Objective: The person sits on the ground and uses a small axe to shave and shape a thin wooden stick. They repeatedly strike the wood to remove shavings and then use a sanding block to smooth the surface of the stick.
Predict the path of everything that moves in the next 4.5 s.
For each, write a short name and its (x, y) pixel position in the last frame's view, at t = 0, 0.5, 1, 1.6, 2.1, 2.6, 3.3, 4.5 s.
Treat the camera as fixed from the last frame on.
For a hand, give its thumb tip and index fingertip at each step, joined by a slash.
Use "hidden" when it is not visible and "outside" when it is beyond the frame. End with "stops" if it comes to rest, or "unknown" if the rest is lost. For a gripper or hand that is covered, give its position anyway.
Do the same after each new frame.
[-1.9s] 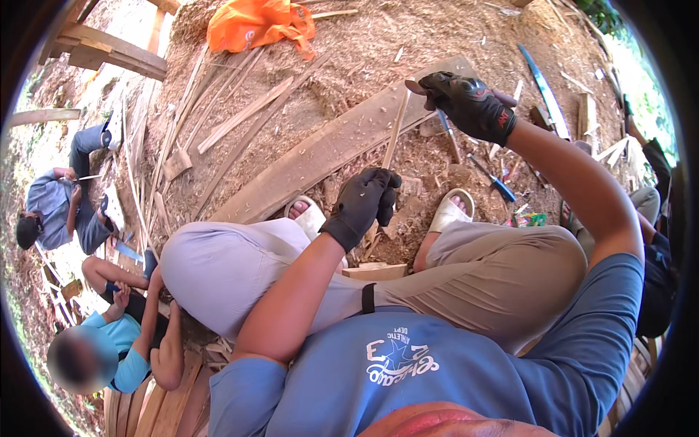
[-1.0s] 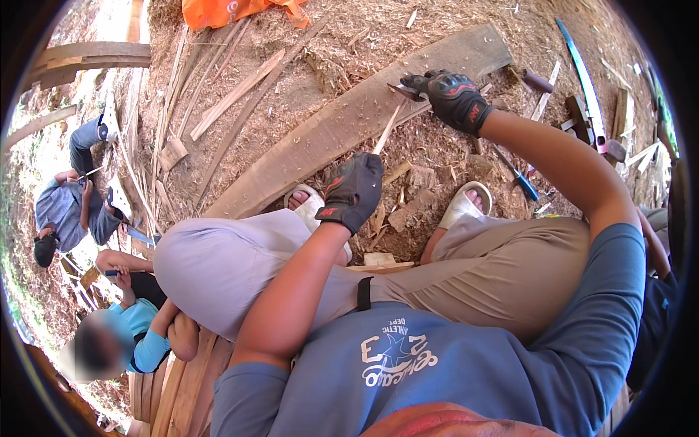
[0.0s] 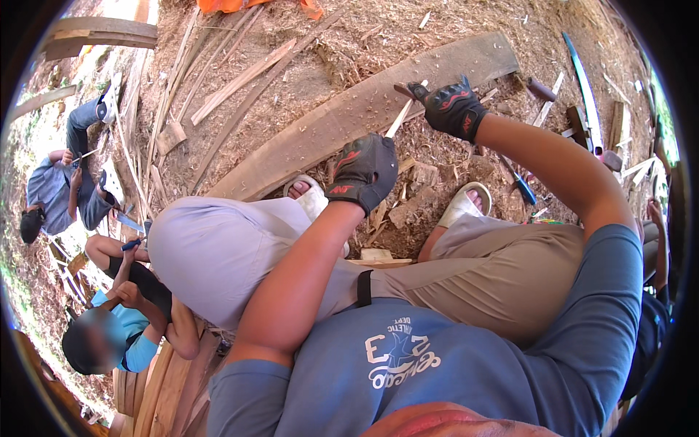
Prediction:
thin wooden stick: (395, 125) (401, 111) (397, 122) (395, 125) (407, 108) (402, 127) (405, 119) (410, 121)
small dark-bladed shaving tool: (408, 93) (375, 131) (412, 93) (407, 102) (396, 118) (421, 99) (431, 90) (422, 101)
left hand: (387, 141)/(380, 155) (381, 143)/(378, 157) (386, 143)/(383, 157) (384, 140)/(381, 156) (385, 138)/(379, 156) (393, 146)/(384, 154) (396, 150)/(387, 152) (399, 152)/(395, 155)
right hand: (427, 105)/(419, 89) (408, 143)/(384, 120) (437, 106)/(419, 86) (434, 116)/(405, 96) (420, 131)/(391, 112) (444, 111)/(410, 91) (449, 105)/(420, 84) (446, 115)/(418, 96)

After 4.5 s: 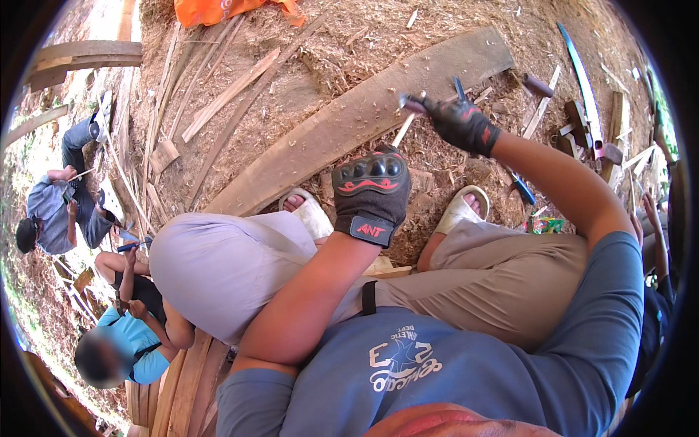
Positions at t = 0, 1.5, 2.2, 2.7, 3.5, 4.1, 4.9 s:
small dark-bladed shaving tool: (415, 106) (403, 126) (414, 106) (389, 121) (424, 100) (430, 99) (405, 114)
left hand: (391, 166)/(386, 170) (387, 170)/(383, 173) (389, 164)/(379, 169) (385, 157)/(374, 161) (390, 174)/(381, 163) (397, 173)/(389, 166) (389, 162)/(379, 168)
right hand: (440, 120)/(411, 101) (431, 136)/(397, 116) (440, 119)/(412, 95) (419, 137)/(387, 111) (443, 112)/(422, 91) (450, 112)/(422, 90) (429, 127)/(408, 109)

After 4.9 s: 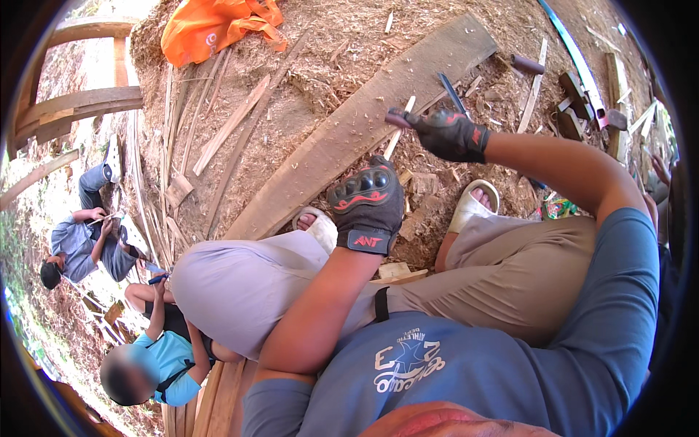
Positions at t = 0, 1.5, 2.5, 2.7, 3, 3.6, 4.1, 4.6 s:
small dark-bladed shaving tool: (400, 119) (408, 117) (412, 105) (413, 106) (409, 105) (406, 108) (397, 118) (403, 118)
left hand: (387, 171)/(378, 178) (378, 164)/(370, 177) (384, 160)/(385, 185) (386, 163)/(387, 188) (388, 165)/(387, 190) (391, 158)/(390, 187) (381, 164)/(380, 189) (380, 173)/(379, 190)
right hand: (425, 129)/(402, 114) (434, 125)/(405, 103) (436, 118)/(412, 95) (439, 115)/(414, 93) (433, 118)/(416, 104) (434, 119)/(421, 108) (428, 129)/(412, 115) (434, 127)/(412, 115)

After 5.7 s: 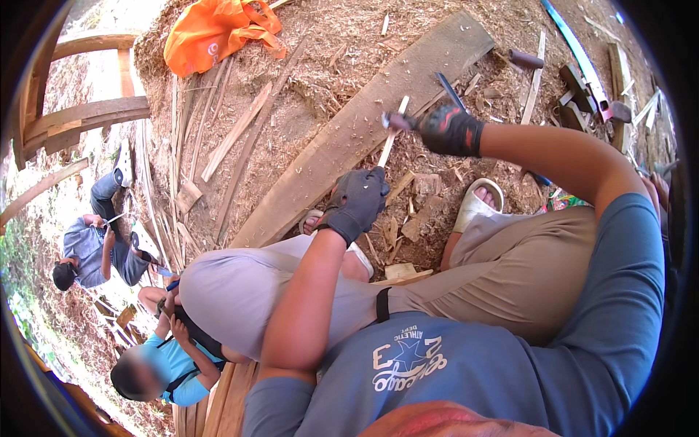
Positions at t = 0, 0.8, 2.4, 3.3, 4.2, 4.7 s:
thin wooden stick: (387, 149) (384, 155) (385, 134) (382, 148) stops
small dark-bladed shaving tool: (399, 122) (409, 103) (376, 152) (397, 106) (382, 125) (392, 120)
left hand: (382, 164)/(383, 189) (382, 187)/(370, 181) (362, 177)/(366, 199) (372, 175)/(370, 197) (371, 179)/(370, 196) (376, 174)/(376, 199)
right hand: (428, 131)/(402, 118) (436, 113)/(409, 93) (408, 154)/(385, 141) (423, 110)/(390, 98) (413, 127)/(385, 110) (426, 127)/(403, 113)

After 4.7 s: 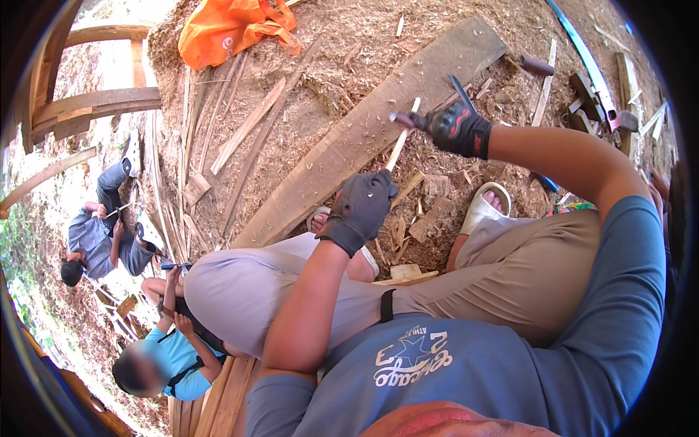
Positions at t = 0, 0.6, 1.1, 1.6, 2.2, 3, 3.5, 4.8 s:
thin wooden stick: (396, 150) (393, 148) (398, 139) (400, 144) (286, 238) (337, 225) (263, 121) (363, 175)
small dark-bladed shaving tool: (405, 120) (396, 122) (382, 160) (430, 85) (344, 4) (302, 70) (353, 109) (410, 59)
left hand: (388, 172)/(387, 197) (385, 161)/(389, 189) (387, 168)/(386, 195) (383, 166)/(383, 195) (228, 241)/(337, 256) (331, 166)/(342, 170) (251, 113)/(267, 112) (366, 184)/(375, 193)
right hand: (438, 129)/(416, 114) (421, 133)/(396, 113) (410, 163)/(372, 150) (454, 94)/(435, 76) (390, 8)/outside (376, 59)/(376, 60) (364, 149)/(371, 126) (439, 79)/(426, 63)

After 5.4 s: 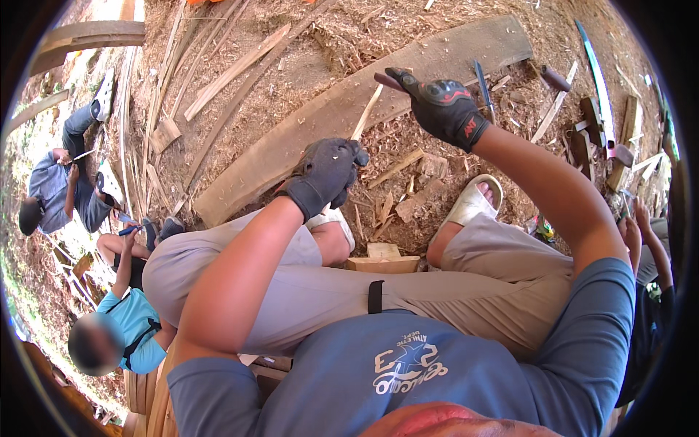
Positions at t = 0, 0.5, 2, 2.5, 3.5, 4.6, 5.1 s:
thin wooden stick: (359, 128) (359, 128) (352, 123) (363, 107) (350, 122) stops
small dark-bladed shaving tool: (390, 82) (380, 94) (376, 92) (349, 114) (377, 88) (378, 92) (364, 102)
left hand: (353, 143)/(362, 162) (354, 145)/(362, 161) (351, 142)/(343, 151) (346, 142)/(338, 148) (343, 142)/(332, 144) (335, 150)/(337, 152) (333, 152)/(338, 151)
right hand: (415, 91)/(383, 68) (389, 112)/(383, 87) (391, 108)/(370, 80) (372, 135)/(354, 117) (392, 106)/(377, 86) (390, 109)/(379, 96) (380, 121)/(373, 110)

